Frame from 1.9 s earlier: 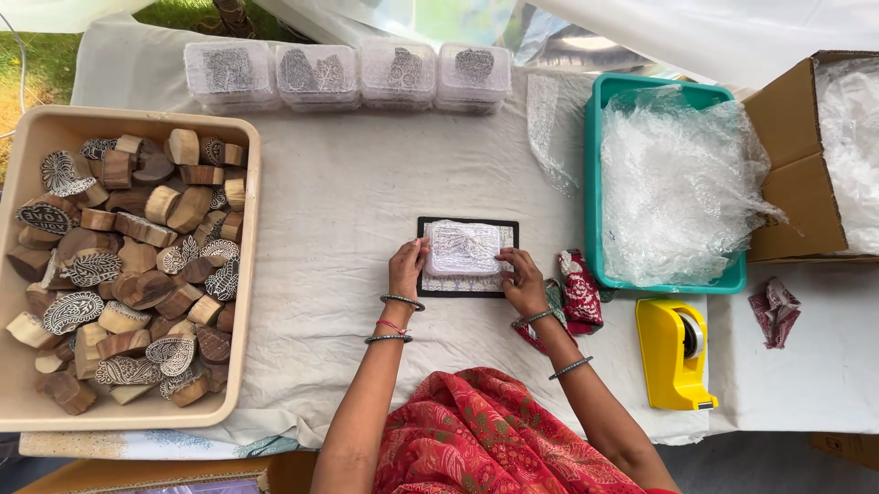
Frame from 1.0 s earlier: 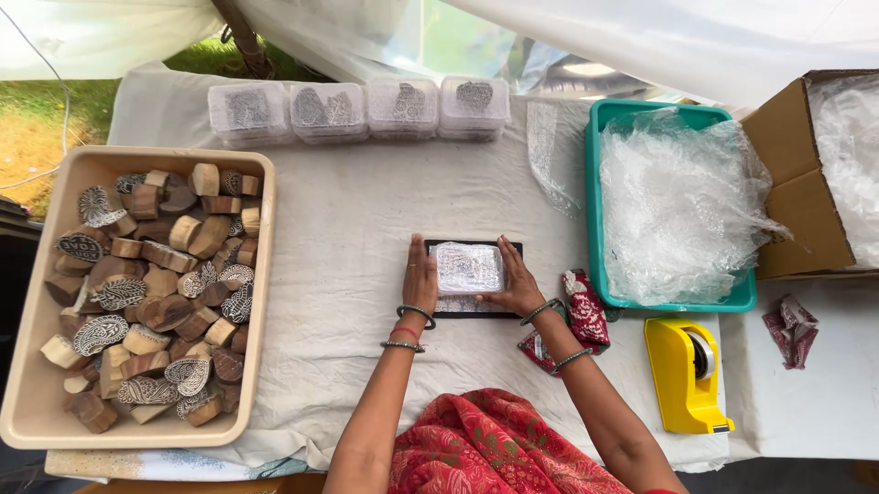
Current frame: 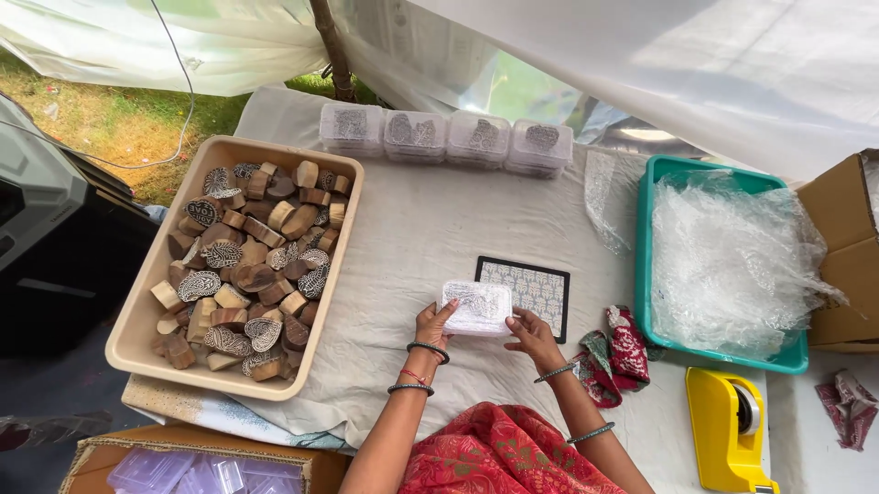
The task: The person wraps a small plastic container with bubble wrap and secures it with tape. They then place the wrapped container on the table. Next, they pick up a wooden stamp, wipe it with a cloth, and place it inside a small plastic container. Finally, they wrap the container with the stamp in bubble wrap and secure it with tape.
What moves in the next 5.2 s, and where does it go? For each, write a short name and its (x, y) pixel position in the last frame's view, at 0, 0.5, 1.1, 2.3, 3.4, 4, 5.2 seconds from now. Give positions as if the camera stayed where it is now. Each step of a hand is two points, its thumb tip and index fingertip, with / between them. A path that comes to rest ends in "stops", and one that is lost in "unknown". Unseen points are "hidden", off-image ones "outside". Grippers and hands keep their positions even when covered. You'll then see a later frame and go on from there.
clear plastic container with patterned stamps inside: (475, 307) (467, 308) (466, 307) (374, 124) (355, 111) stops
left hand: (456, 301)/(456, 298) (449, 299)/(451, 299) (448, 298)/(450, 301) (463, 333)/(440, 310) (464, 327)/(441, 301) (459, 365)/(446, 338) (223, 441)/(161, 446)
right hand: (510, 321)/(510, 309) (494, 320)/(493, 320) (480, 340)/(496, 286) (399, 160)/(401, 107) (505, 328)/(505, 326) (681, 331)/(684, 332) (635, 343)/(643, 332)

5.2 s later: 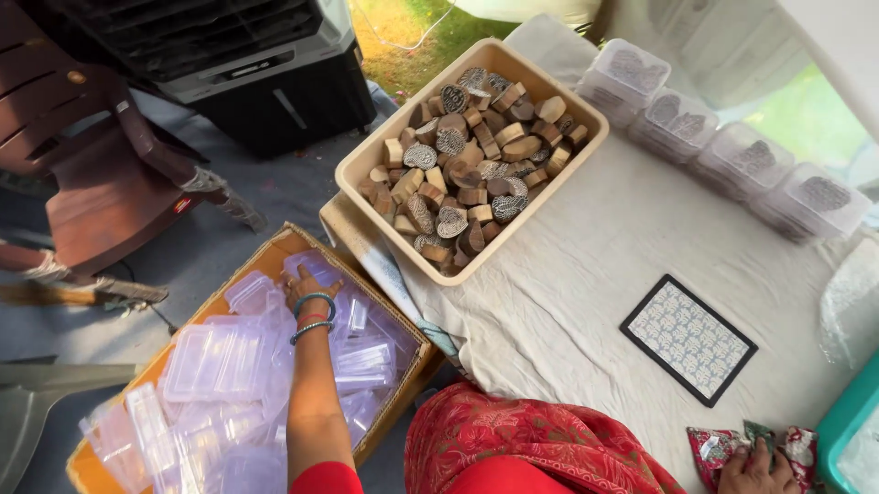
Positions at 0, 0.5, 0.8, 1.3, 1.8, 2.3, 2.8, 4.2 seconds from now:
clear hinged plastic container: hidden hidden hidden (603, 312) (636, 350) (642, 337) (658, 339) (659, 325)
red floral cloth: (753, 453) (735, 446) (726, 446) (718, 406) (671, 420) (667, 400) (726, 401) (782, 317)
left hand: (341, 286)/(301, 261) (325, 268)/(285, 249) unknown
right hand: (747, 450)/(763, 446) (711, 442)/(739, 443) (716, 446)/(756, 436) (728, 422)/(742, 412) (624, 387)/(664, 357) (644, 376)/(661, 355) (718, 370)/(710, 369) (719, 319)/(743, 299)

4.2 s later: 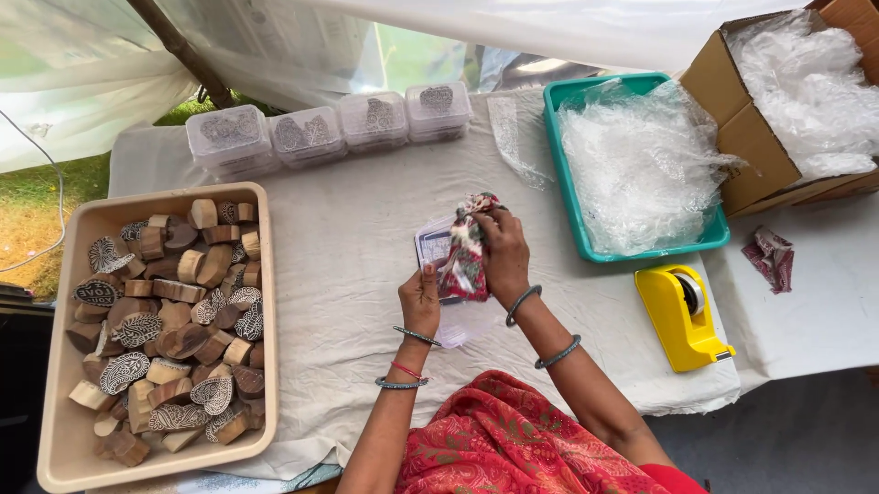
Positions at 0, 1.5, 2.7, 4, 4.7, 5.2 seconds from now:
clear hinged plastic container: (453, 281) (433, 260) (433, 261) (460, 279) (446, 268) (418, 240)
red floral cloth: (468, 251) (440, 300) (470, 261) (462, 294) (498, 259) (463, 320)
left hand: (431, 268)/(447, 272) (402, 260)/(423, 258) (378, 270)/(410, 262) (399, 253)/(417, 233) (421, 254)/(426, 251) (398, 257)/(397, 243)
right hand: (468, 253)/(464, 228) (454, 306)/(436, 284) (478, 272)/(492, 249) (468, 260)/(446, 262) (515, 249)/(504, 244) (481, 314)/(475, 298)

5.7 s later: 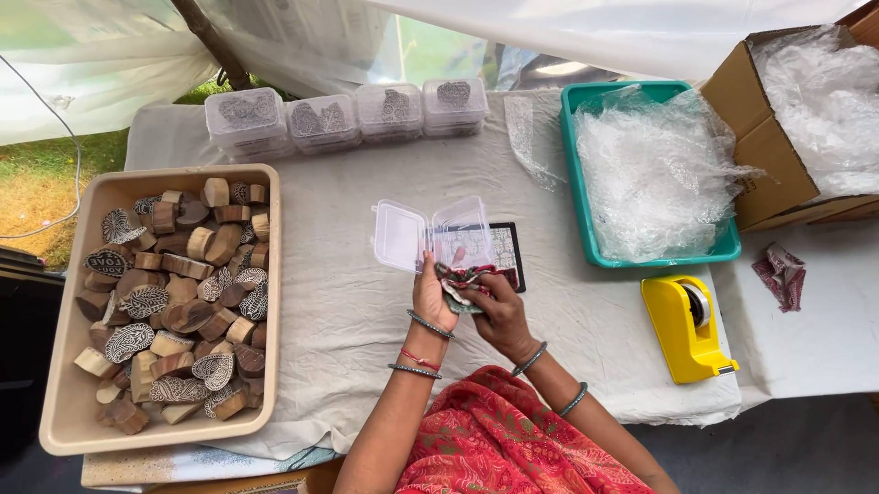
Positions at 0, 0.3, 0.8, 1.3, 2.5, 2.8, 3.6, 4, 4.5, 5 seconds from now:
clear hinged plastic container: (444, 236) (443, 237) (458, 248) (460, 275) (468, 252) (468, 216) (453, 204) (454, 222) (452, 247) (465, 254)
red floral cloth: (466, 285) (511, 260) (489, 257) (512, 250) (569, 284) stops
left hand: (427, 255)/(432, 240) (425, 255)/(431, 239) (444, 261)/(446, 240) (451, 266)/(438, 234) (433, 234)/(423, 223) (399, 281)/(395, 273) (378, 346)/(382, 340) (358, 362)/(364, 354) (359, 362)/(366, 355) (331, 385)/(337, 376)
right hand: (482, 303)/(470, 283) (520, 273)/(521, 255) (487, 277)/(493, 255) (506, 274)/(492, 245) (495, 258)/(499, 258) (495, 229)/(500, 231) (485, 221)/(495, 219) (493, 237)/(498, 233) (487, 257)/(501, 254) (507, 259)/(516, 261)

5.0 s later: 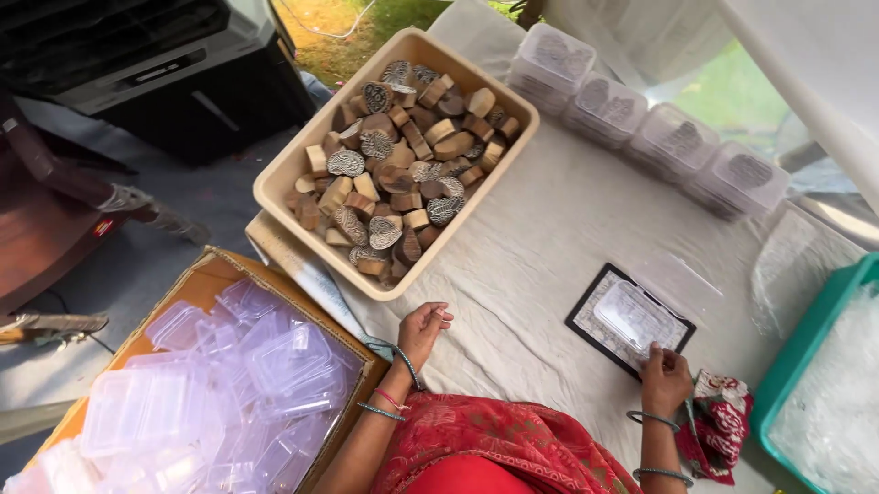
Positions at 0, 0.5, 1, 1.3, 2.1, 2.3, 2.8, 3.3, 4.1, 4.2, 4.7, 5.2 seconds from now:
red floral cloth: (716, 424) (716, 424) (707, 407) (703, 402) (646, 361) (646, 350) (615, 314) (586, 333) (574, 340) (570, 364) (603, 352) (625, 345)
heart-shaped carved wooden stamp: (385, 231) (385, 231) (380, 241) (387, 245) (596, 337) (588, 332) (569, 322) (547, 313) (561, 304) (561, 305) (568, 332) hidden
left hand: (438, 308)/(444, 305) (378, 267)/(371, 226) (387, 258)/(374, 227) (391, 239)/(382, 224) (588, 312)/(613, 326) (586, 304)/(604, 318) (571, 284)/(577, 298) (542, 267)/(550, 288) (553, 275)/(565, 284) (550, 275)/(567, 283) (574, 296)/(581, 295) (578, 316)/(593, 325)
right hand: (655, 344)/(658, 351) (677, 346)/(670, 356) (673, 429)/(714, 427) (674, 423)/(715, 418) (593, 356)/(605, 352) (603, 340)/(613, 344) (593, 324)/(612, 307) (607, 312)/(600, 316) (560, 352)/(569, 331) (572, 362)/(576, 345) (572, 350)/(603, 332) (594, 360)/(608, 341)

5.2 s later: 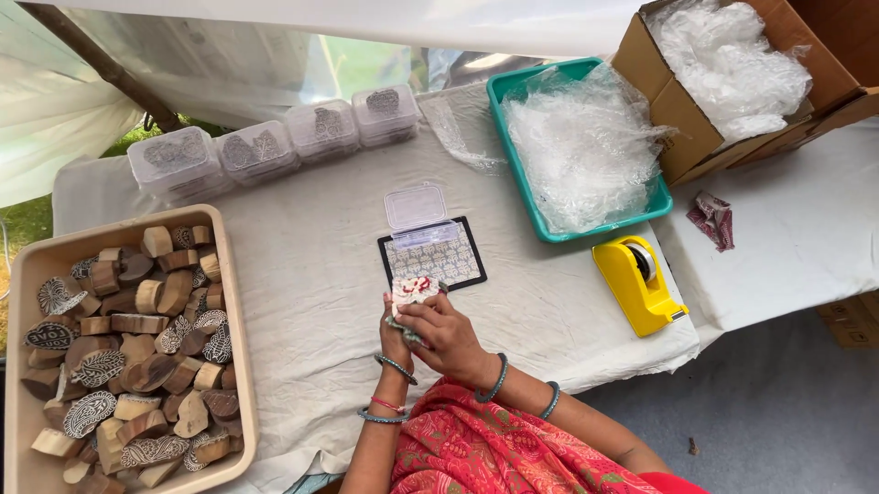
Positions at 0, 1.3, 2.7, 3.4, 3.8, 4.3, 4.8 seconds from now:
clear hinged plastic container: (423, 236) (423, 236) (418, 250) (423, 256) (423, 257) (420, 258) (423, 265)
red floral cloth: (413, 302) (427, 315) (536, 264) stops
heart-shaped carved wooden stamp: hidden (401, 305) (447, 232) (418, 259) stops
left hand: (392, 302)/(412, 292) (391, 299)/(400, 298) (414, 280)/(406, 276) (412, 293)/(401, 275) (411, 295)/(401, 275) (396, 275)/(373, 254) (410, 289)/(401, 263)
right hand: (409, 333)/(401, 312) (424, 326)/(428, 305) (436, 250)/(443, 213) (424, 270)/(420, 247) (448, 228)/(455, 201) (451, 249)/(451, 244) (445, 273)/(445, 258)

